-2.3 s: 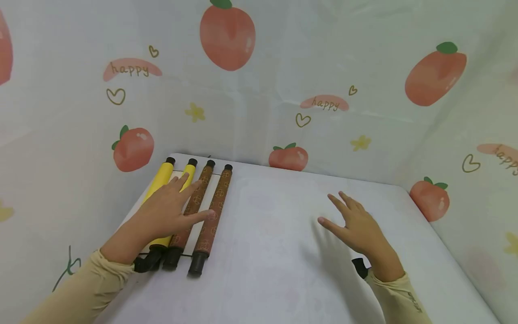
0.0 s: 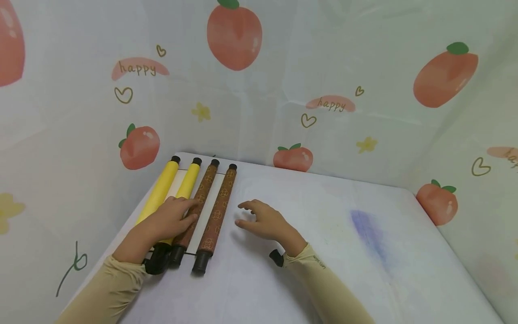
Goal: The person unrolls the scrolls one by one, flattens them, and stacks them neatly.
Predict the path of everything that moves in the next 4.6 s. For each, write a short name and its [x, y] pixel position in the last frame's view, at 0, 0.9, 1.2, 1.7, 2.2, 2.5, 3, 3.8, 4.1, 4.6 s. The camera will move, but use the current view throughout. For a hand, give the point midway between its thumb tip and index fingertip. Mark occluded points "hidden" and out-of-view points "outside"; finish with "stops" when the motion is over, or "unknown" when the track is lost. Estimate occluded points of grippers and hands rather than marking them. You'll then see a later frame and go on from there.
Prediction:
brown scroll: [208, 209] [209, 209] [209, 209] [211, 209] [214, 209] [218, 210] [234, 213] [263, 217] [276, 219] [299, 223]
left hand: [195, 212] [195, 211] [197, 212] [200, 213] [204, 213] [210, 216] [226, 219] [257, 223] [271, 226] [295, 232]
right hand: [234, 215] [210, 212] [208, 212] [207, 213] [209, 215] [214, 216] [231, 221] [261, 227] [276, 230] [298, 237]

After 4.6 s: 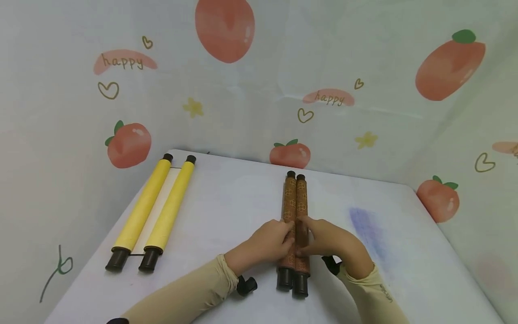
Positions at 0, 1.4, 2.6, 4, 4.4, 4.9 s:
left hand: [291, 233] [298, 233] [290, 236] [283, 233] [281, 230] [279, 228]
right hand: [294, 239] [301, 236] [304, 232] [311, 230] [317, 229] [317, 228]

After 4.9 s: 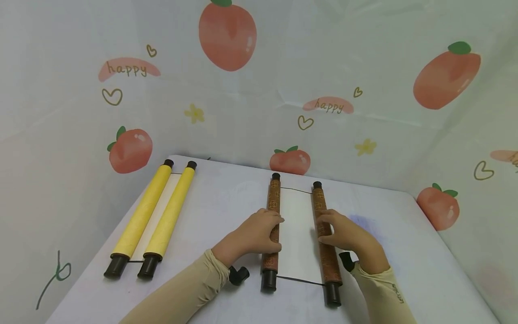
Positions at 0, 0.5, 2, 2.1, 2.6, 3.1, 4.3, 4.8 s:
left hand: [279, 234] [275, 232] [266, 226] [265, 225] [260, 223] [257, 223] [253, 226] [249, 226]
right hand: [317, 235] [321, 234] [334, 230] [336, 229] [340, 230] [342, 229] [347, 227] [350, 228]

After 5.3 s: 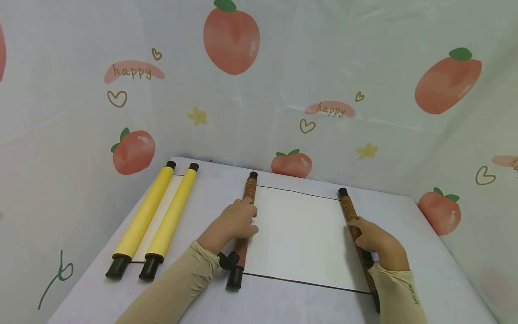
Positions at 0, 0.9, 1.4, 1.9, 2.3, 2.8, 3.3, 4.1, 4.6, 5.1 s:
left hand: [251, 224] [246, 222] [240, 219] [240, 219] [234, 216] [229, 213] [226, 213] [218, 210] [221, 213] [228, 209]
right hand: [355, 233] [361, 235] [370, 235] [376, 235] [374, 234] [373, 237] [373, 236] [372, 236] [370, 237] [365, 222]

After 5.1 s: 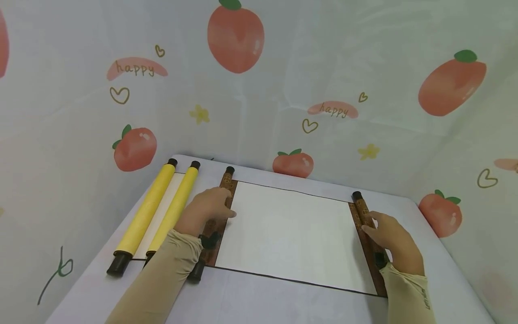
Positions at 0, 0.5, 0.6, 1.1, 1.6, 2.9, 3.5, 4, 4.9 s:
left hand: [229, 208] [238, 202] [240, 201] [212, 199] [183, 207] [141, 208] [141, 210] [143, 213] [145, 215]
right hand: [366, 223] [345, 209] [341, 206] [308, 206] [276, 207] [194, 208] [177, 210] [163, 208] [158, 214]

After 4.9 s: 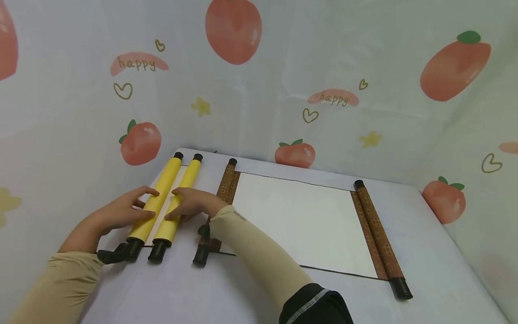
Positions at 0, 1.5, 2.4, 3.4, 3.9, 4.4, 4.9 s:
yellow scroll: [167, 202] [174, 206] [189, 194] [240, 198] [260, 187] [268, 182] [264, 182]
left hand: [151, 207] [157, 210] [168, 197] [218, 200] [238, 193] [249, 187] [241, 188]
right hand: [163, 206] [171, 211] [191, 193] [250, 200] [274, 189] [280, 187] [281, 189]

